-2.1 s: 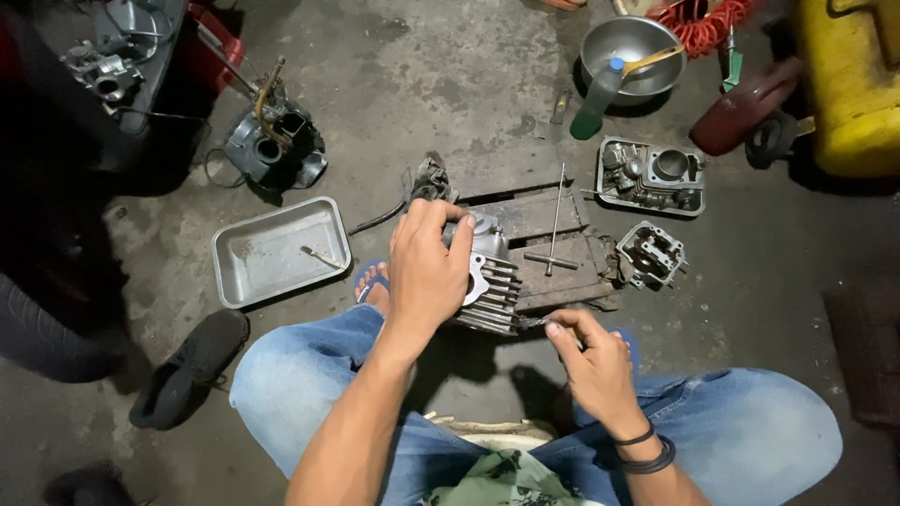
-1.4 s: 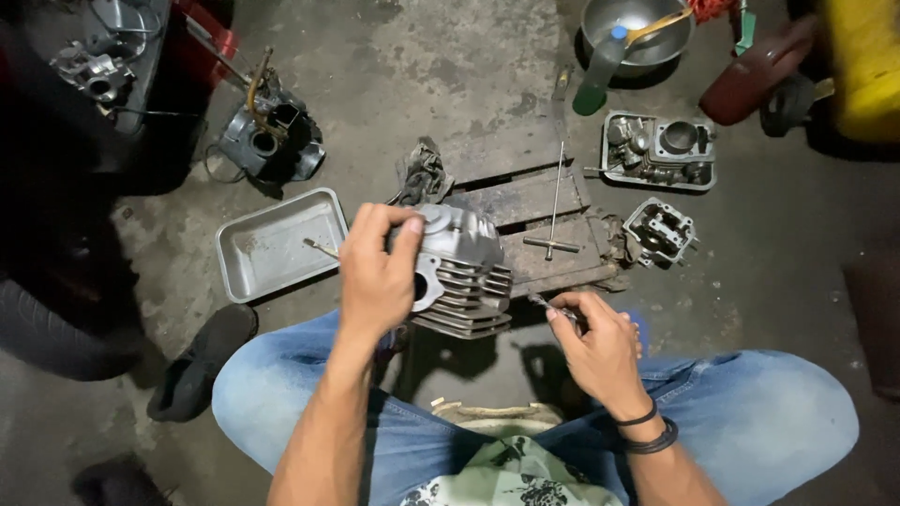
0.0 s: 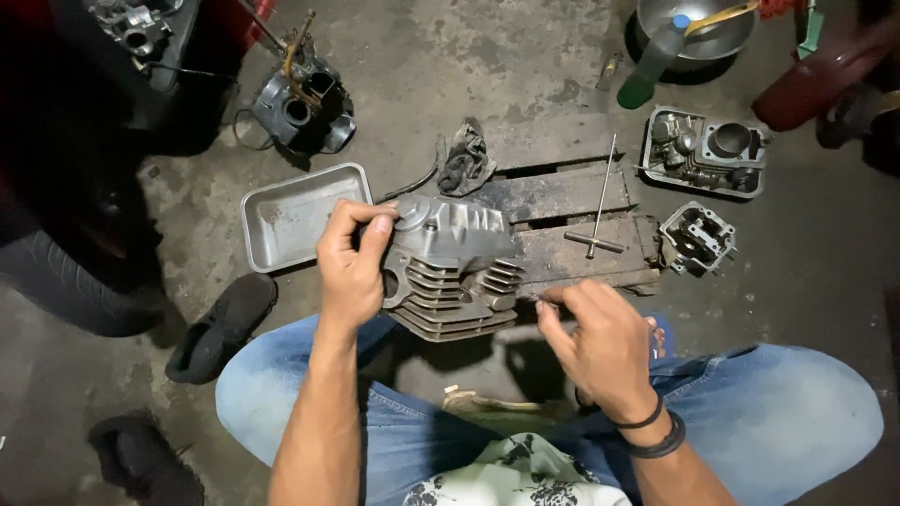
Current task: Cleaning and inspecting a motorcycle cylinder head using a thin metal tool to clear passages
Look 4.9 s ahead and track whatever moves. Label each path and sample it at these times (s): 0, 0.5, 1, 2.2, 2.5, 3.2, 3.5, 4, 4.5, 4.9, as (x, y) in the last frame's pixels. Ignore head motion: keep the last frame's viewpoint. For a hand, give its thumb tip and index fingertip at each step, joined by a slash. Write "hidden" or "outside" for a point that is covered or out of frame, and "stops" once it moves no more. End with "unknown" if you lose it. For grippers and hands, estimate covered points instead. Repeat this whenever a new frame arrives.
thin metal cleaning tool: (539, 299) (525, 299) (531, 302) (549, 301) (550, 300) (550, 301) (550, 302) (549, 303) (539, 282) (532, 280)
left hand: (386, 216)/(393, 219) (396, 212)/(406, 214) (394, 211)/(404, 214) (391, 211)/(400, 214) (390, 211)/(399, 214) (386, 212)/(394, 216) (384, 213)/(393, 216) (383, 213)/(392, 217) (387, 211)/(394, 210) (397, 208)/(381, 178)
right hand: (540, 307)/(545, 303) (536, 304)/(538, 299) (533, 306)/(531, 302) (549, 307)/(550, 302) (553, 309)/(551, 301) (553, 308)/(552, 300) (551, 308)/(550, 301) (550, 309)/(551, 302) (555, 282)/(546, 288) (542, 253)/(541, 259)

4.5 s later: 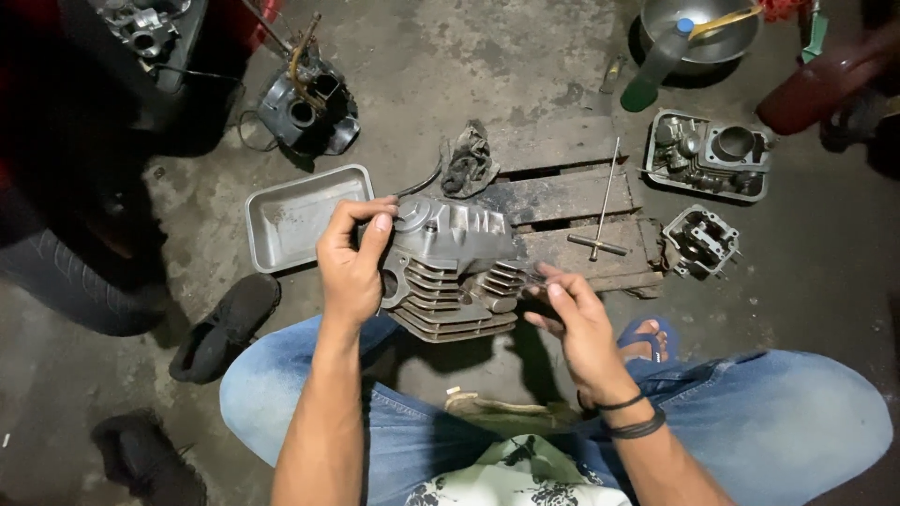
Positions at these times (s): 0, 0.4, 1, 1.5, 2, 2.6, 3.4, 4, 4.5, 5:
finned silver cylinder head: (450, 267) (456, 261) (474, 253) (483, 250) (484, 252) (483, 247) (484, 250) (481, 237) (477, 231) (487, 239)
thin metal cleaning tool: (540, 285) (533, 283) (585, 256) (578, 262) (581, 266) (579, 264) (592, 267) (586, 264) (577, 271) (581, 259)
left hand: (389, 214)/(396, 213) (399, 211)/(384, 181) (392, 224)/(390, 183) (408, 215)/(410, 183) (406, 210)/(422, 188) (405, 206)/(420, 189) (404, 206)/(420, 189) (397, 208)/(409, 192) (399, 212)/(409, 191) (407, 202)/(419, 190)
right hand: (556, 285)/(547, 291) (543, 257)/(542, 263) (596, 242)/(589, 244) (593, 258)/(584, 260) (592, 257)/(586, 259) (591, 258)/(583, 260) (596, 258)/(585, 278) (596, 258)/(590, 269) (584, 263)/(578, 272) (594, 254)/(588, 260)

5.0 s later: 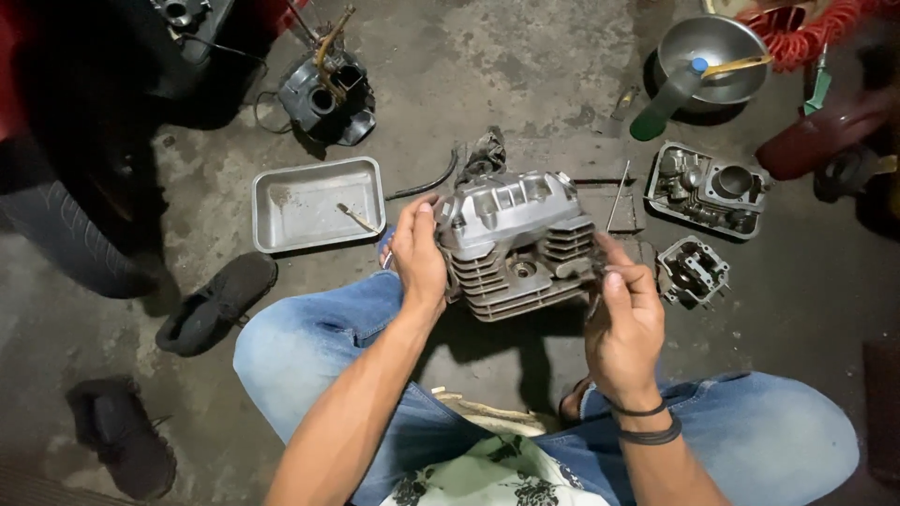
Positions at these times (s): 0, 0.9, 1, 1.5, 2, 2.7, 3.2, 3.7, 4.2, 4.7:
finned silver cylinder head: (515, 245) (488, 210) (488, 209) (494, 208) (508, 219) (510, 228) stops
thin metal cleaning tool: (598, 275) (560, 201) (560, 201) (610, 234) (628, 236) (681, 255) (658, 247) (664, 257) (658, 257) (732, 259)
left hand: (429, 202)/(441, 192) (409, 203)/(420, 204) (406, 203)/(417, 204) (406, 212)/(413, 220) (470, 276)/(446, 254) (453, 257)/(425, 223) (496, 264)/(465, 220) (617, 447)/(628, 435) (546, 355)/(588, 319) (453, 167)/(444, 172)
right hand: (612, 271)/(605, 277) (568, 206)/(561, 214) (569, 205)/(564, 214) (632, 217)/(620, 224) (641, 220)/(618, 224) (697, 249)/(677, 232) (687, 237)/(675, 220) (688, 245)/(676, 223) (681, 245)/(666, 223) (751, 254)/(750, 202)

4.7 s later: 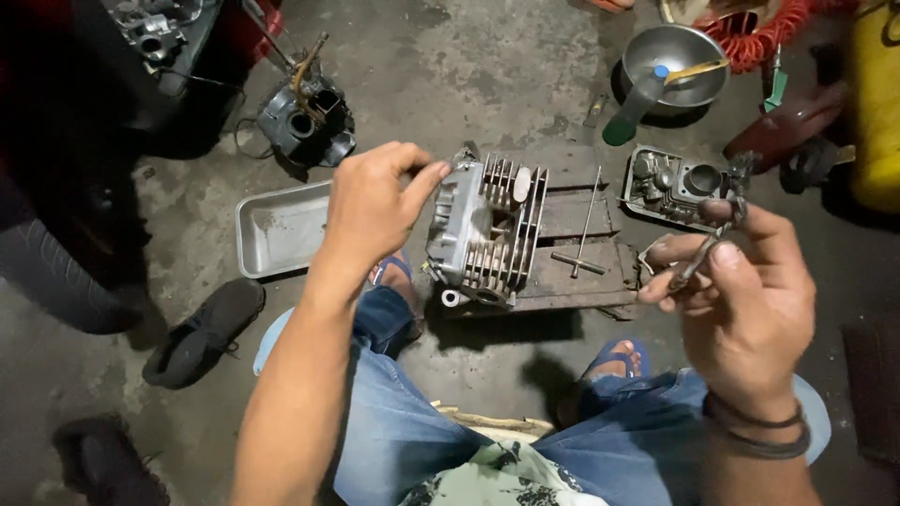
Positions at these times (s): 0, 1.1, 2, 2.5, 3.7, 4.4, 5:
thin metal cleaning tool: (706, 249) (575, 258) (685, 229) (671, 234) (631, 229) (629, 234) (623, 235)
left hand: (438, 176)/(429, 181) (472, 230)/(469, 178) (480, 219)/(485, 176) (506, 203)/(514, 170) (479, 190)/(476, 177) (480, 191)/(467, 189) (473, 177)/(501, 128)
right hand: (722, 243)/(718, 195) (590, 256)/(573, 265) (694, 242)/(687, 228) (680, 248)/(679, 238) (634, 253)/(645, 230) (627, 255)/(645, 233) (620, 257)/(634, 235)

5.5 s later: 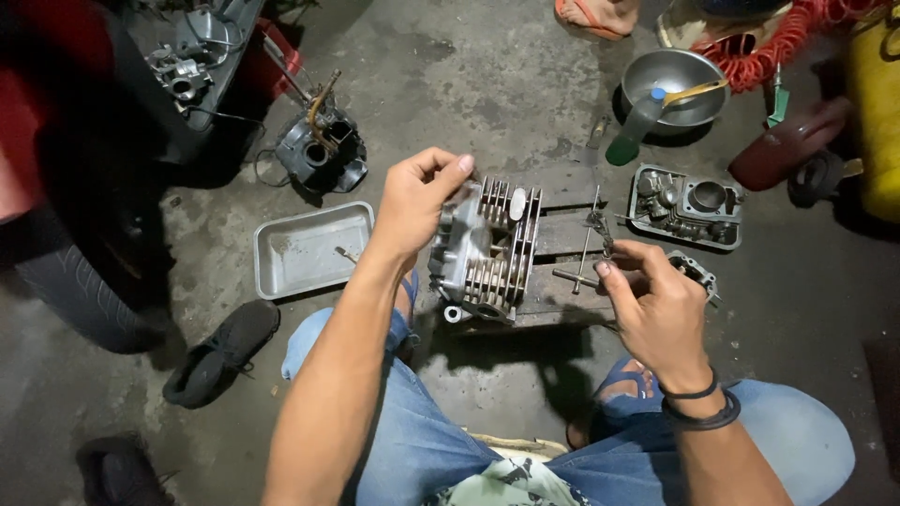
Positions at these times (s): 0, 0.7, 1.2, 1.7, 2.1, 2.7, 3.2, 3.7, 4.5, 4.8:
finned silver cylinder head: (484, 249) (484, 249) (487, 251) (487, 252) (500, 252) (524, 258) (540, 256) (546, 252) stops
thin metal cleaning tool: (605, 240) (583, 268) (581, 246) (568, 239) (579, 235) (628, 241) (647, 232) stops
left hand: (475, 165)/(471, 163) (478, 186)/(445, 179) (492, 183)/(449, 180) (497, 195)/(454, 181) (492, 188)/(451, 182) (492, 222)/(485, 190) (504, 241)/(479, 211) (531, 296)/(491, 208) (526, 265)/(493, 207) (502, 210)/(484, 203)
right hand: (600, 266)/(612, 245) (586, 277)/(580, 270) (532, 254)/(559, 230) (525, 252)/(564, 213) (557, 247)/(586, 219) (613, 241)/(610, 244) (623, 239)/(623, 246) (625, 233)/(629, 239) stops

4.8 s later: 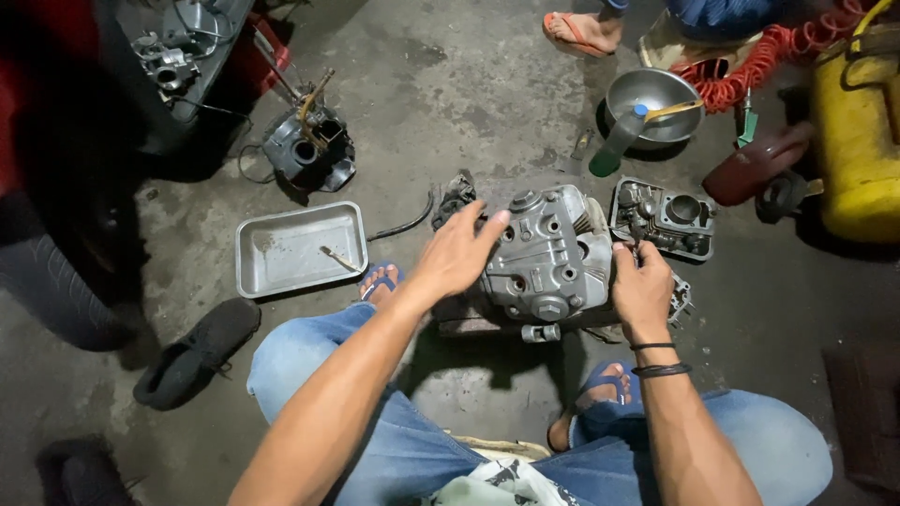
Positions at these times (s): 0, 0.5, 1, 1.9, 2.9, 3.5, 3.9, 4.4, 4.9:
finned silver cylinder head: (546, 257) (545, 255) (510, 273) (512, 287) stops
thin metal cleaning tool: (633, 245) (625, 237) (574, 245) (578, 255) (598, 228) (596, 223) (599, 220) (613, 241) (602, 242)
dirty gray rag: (453, 198) (453, 198) (453, 198) (453, 198) (453, 198) (463, 207) (500, 167) (635, 270) (619, 265)
left hand: (501, 217)/(481, 210) (499, 229)/(479, 227) (462, 238)/(449, 227) (469, 247)/(450, 229) (461, 225)/(430, 200) (448, 209)/(443, 206) (464, 146)/(451, 157) (595, 239)/(603, 231) (576, 224)/(578, 228)
right hand: (620, 245)/(622, 251) (609, 239)/(620, 260) (565, 254)/(570, 269) (572, 265)/(589, 263) (596, 239)/(597, 230) (606, 238)/(605, 227) (611, 238)/(610, 228) (604, 243)/(592, 252) (608, 249)/(599, 247)

